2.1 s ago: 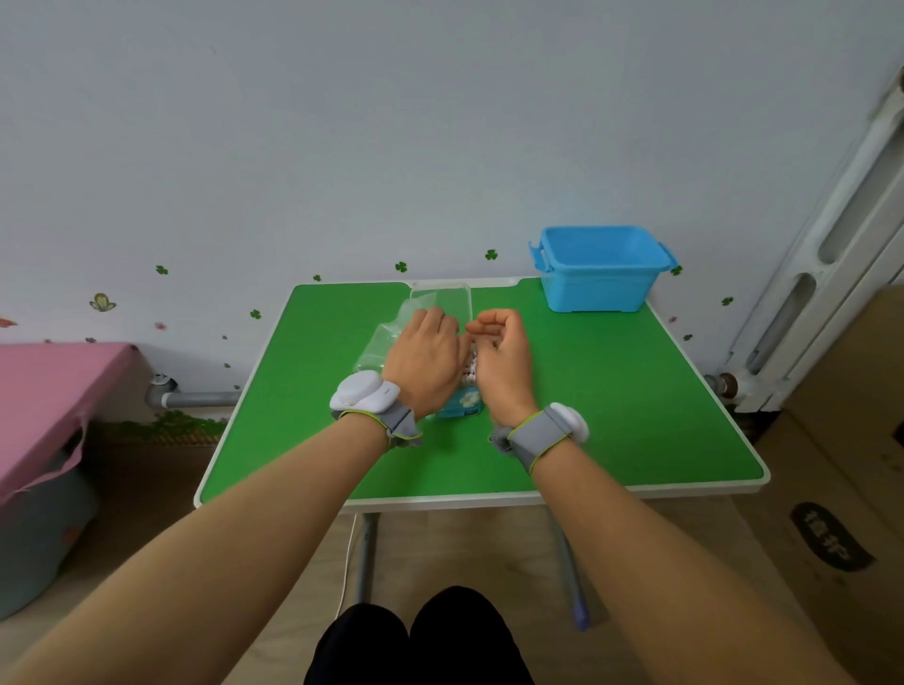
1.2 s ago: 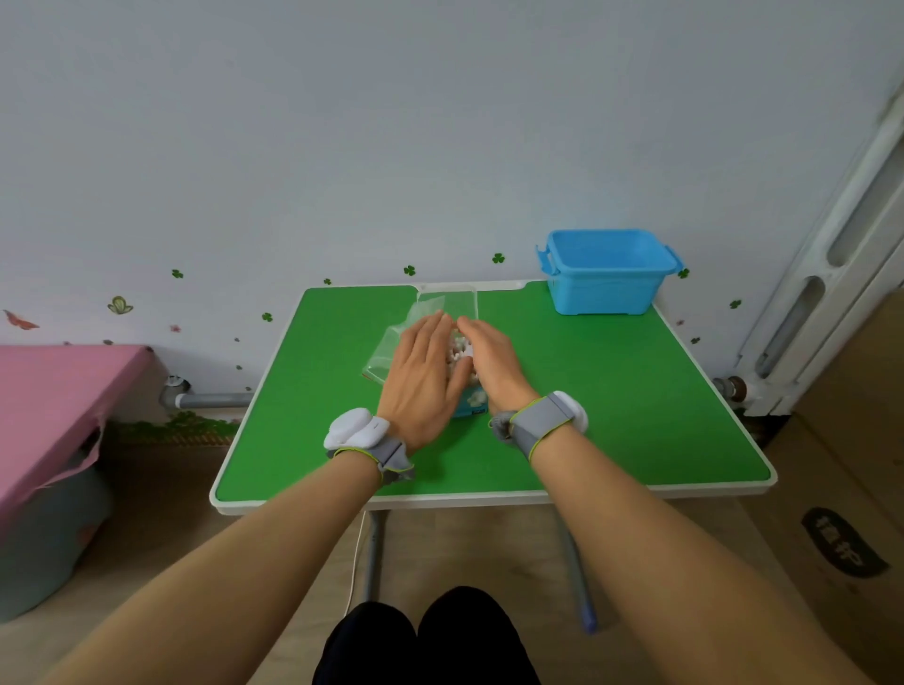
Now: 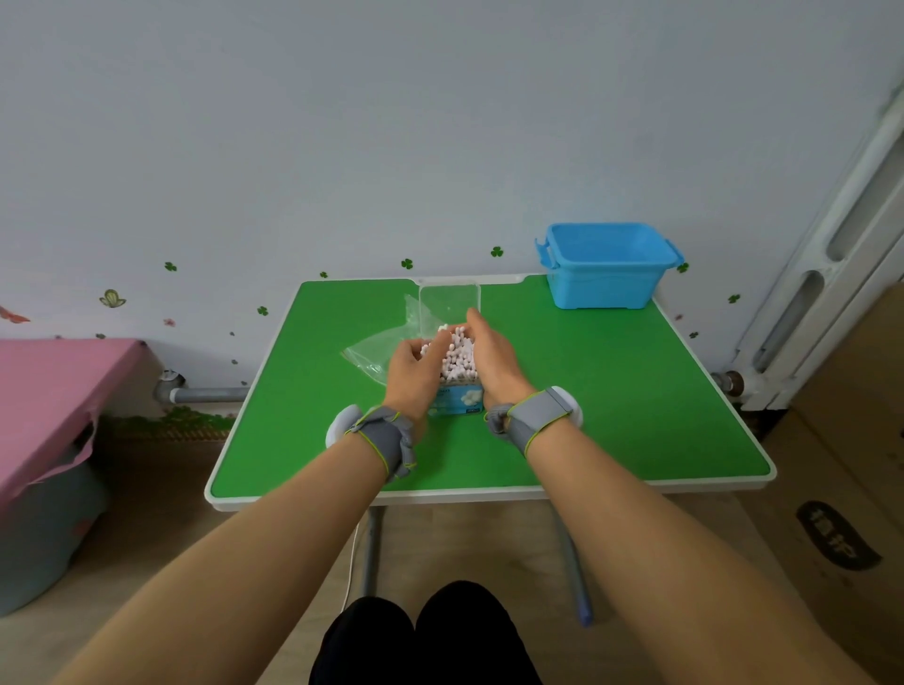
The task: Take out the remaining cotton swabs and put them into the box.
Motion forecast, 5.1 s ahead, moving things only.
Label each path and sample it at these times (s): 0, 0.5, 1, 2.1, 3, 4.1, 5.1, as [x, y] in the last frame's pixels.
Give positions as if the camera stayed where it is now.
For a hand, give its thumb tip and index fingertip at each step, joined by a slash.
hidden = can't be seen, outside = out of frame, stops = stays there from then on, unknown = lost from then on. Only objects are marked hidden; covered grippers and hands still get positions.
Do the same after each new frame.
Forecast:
left hand: [447, 328]/[441, 346] [456, 325]/[445, 348] [459, 328]/[457, 351] [461, 325]/[447, 345] [442, 326]/[443, 348] [452, 343]/[443, 352] [437, 352]/[443, 355]
right hand: [466, 313]/[443, 344] [468, 312]/[443, 343] [466, 313]/[441, 345] [464, 319]/[442, 345] [447, 329]/[434, 338] [455, 346]/[449, 329] [444, 358]/[467, 324]

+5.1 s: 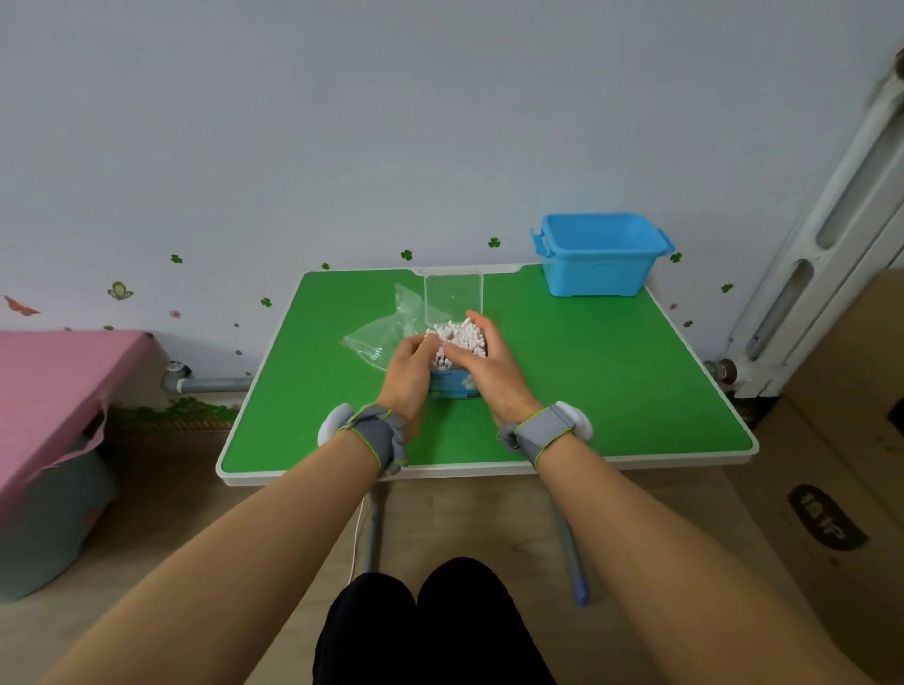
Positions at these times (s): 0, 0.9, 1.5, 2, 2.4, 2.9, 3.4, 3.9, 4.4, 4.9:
left hand: [436, 336]/[442, 340] [438, 310]/[447, 332] [461, 327]/[459, 342] [448, 320]/[461, 340] [433, 318]/[451, 340] [454, 334]/[454, 342] [443, 327]/[448, 345] [447, 330]/[447, 346] [401, 312]/[422, 320] [403, 301]/[440, 312]
right hand: [443, 340]/[464, 309] [462, 319]/[462, 318] [469, 322]/[459, 320] [472, 322]/[459, 320] [470, 326]/[457, 314] [469, 327]/[458, 315] [457, 320]/[454, 314] [461, 342]/[460, 308] [512, 297]/[485, 308] [518, 291]/[483, 309]

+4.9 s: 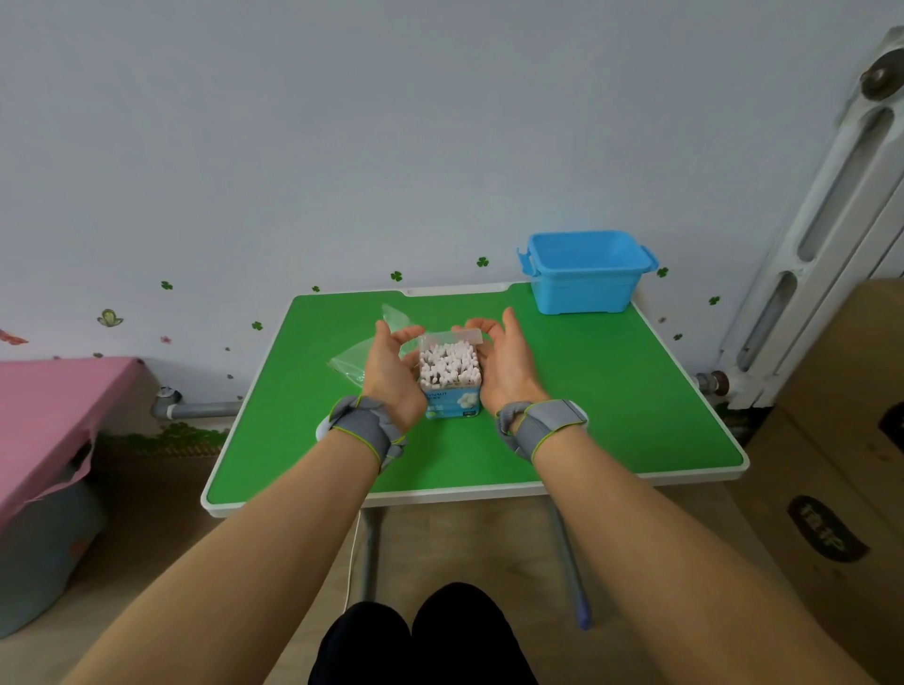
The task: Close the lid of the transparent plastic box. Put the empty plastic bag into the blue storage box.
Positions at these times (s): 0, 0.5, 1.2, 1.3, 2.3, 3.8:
clear plastic box with hinged lid and blue label: [452, 387] [451, 387] [452, 388] [453, 389] [475, 304] [467, 295]
bunch of white cotton swabs: [451, 363] [451, 363] [450, 364] [451, 365] [475, 284] [468, 279]
clear plastic bag: [363, 352] [363, 352] [363, 352] [363, 352] [363, 352] [389, 357]
left hand: [389, 324]/[426, 335] [398, 331]/[422, 348] [433, 348]/[428, 350] [432, 347]/[430, 349] [430, 272]/[454, 285] [361, 374]/[379, 359]
right hand: [504, 311]/[469, 331] [492, 320]/[479, 349] [460, 341]/[463, 341] [459, 340]/[462, 337] [511, 263]/[487, 280] [396, 352]/[393, 351]

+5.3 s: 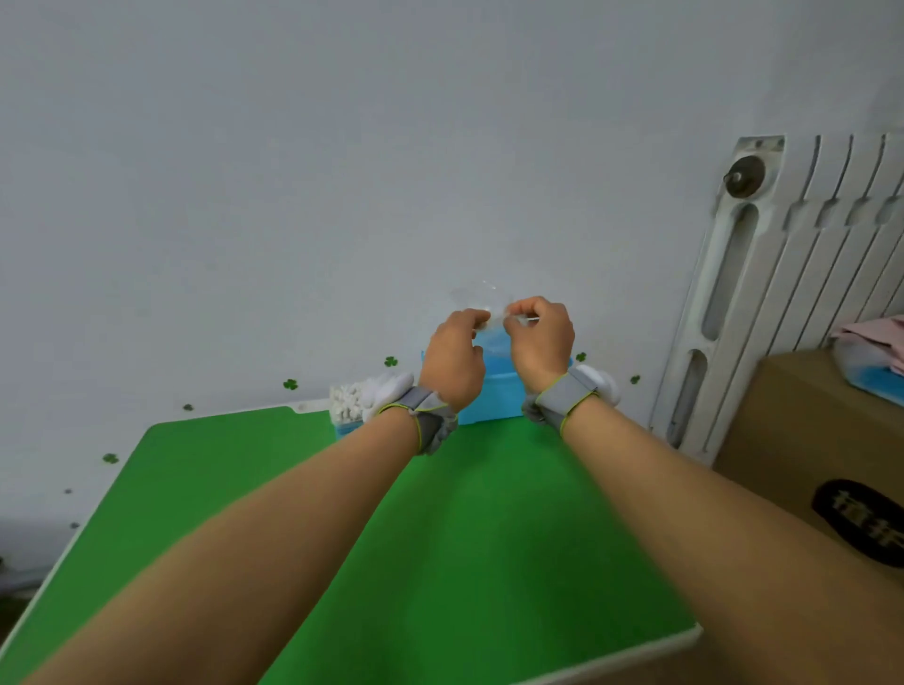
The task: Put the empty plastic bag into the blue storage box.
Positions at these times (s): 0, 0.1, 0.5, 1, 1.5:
clear plastic bag: [487, 306] [490, 312] [488, 346] [485, 354] [480, 365]
left hand: [473, 345]/[483, 313] [481, 348]/[487, 317] [496, 359]/[474, 372] [444, 347]/[444, 354] [332, 408]/[341, 424]
right hand: [512, 319]/[504, 313] [515, 320]/[506, 316] [515, 347]/[506, 351] [483, 340]/[474, 332] [389, 418]/[388, 422]

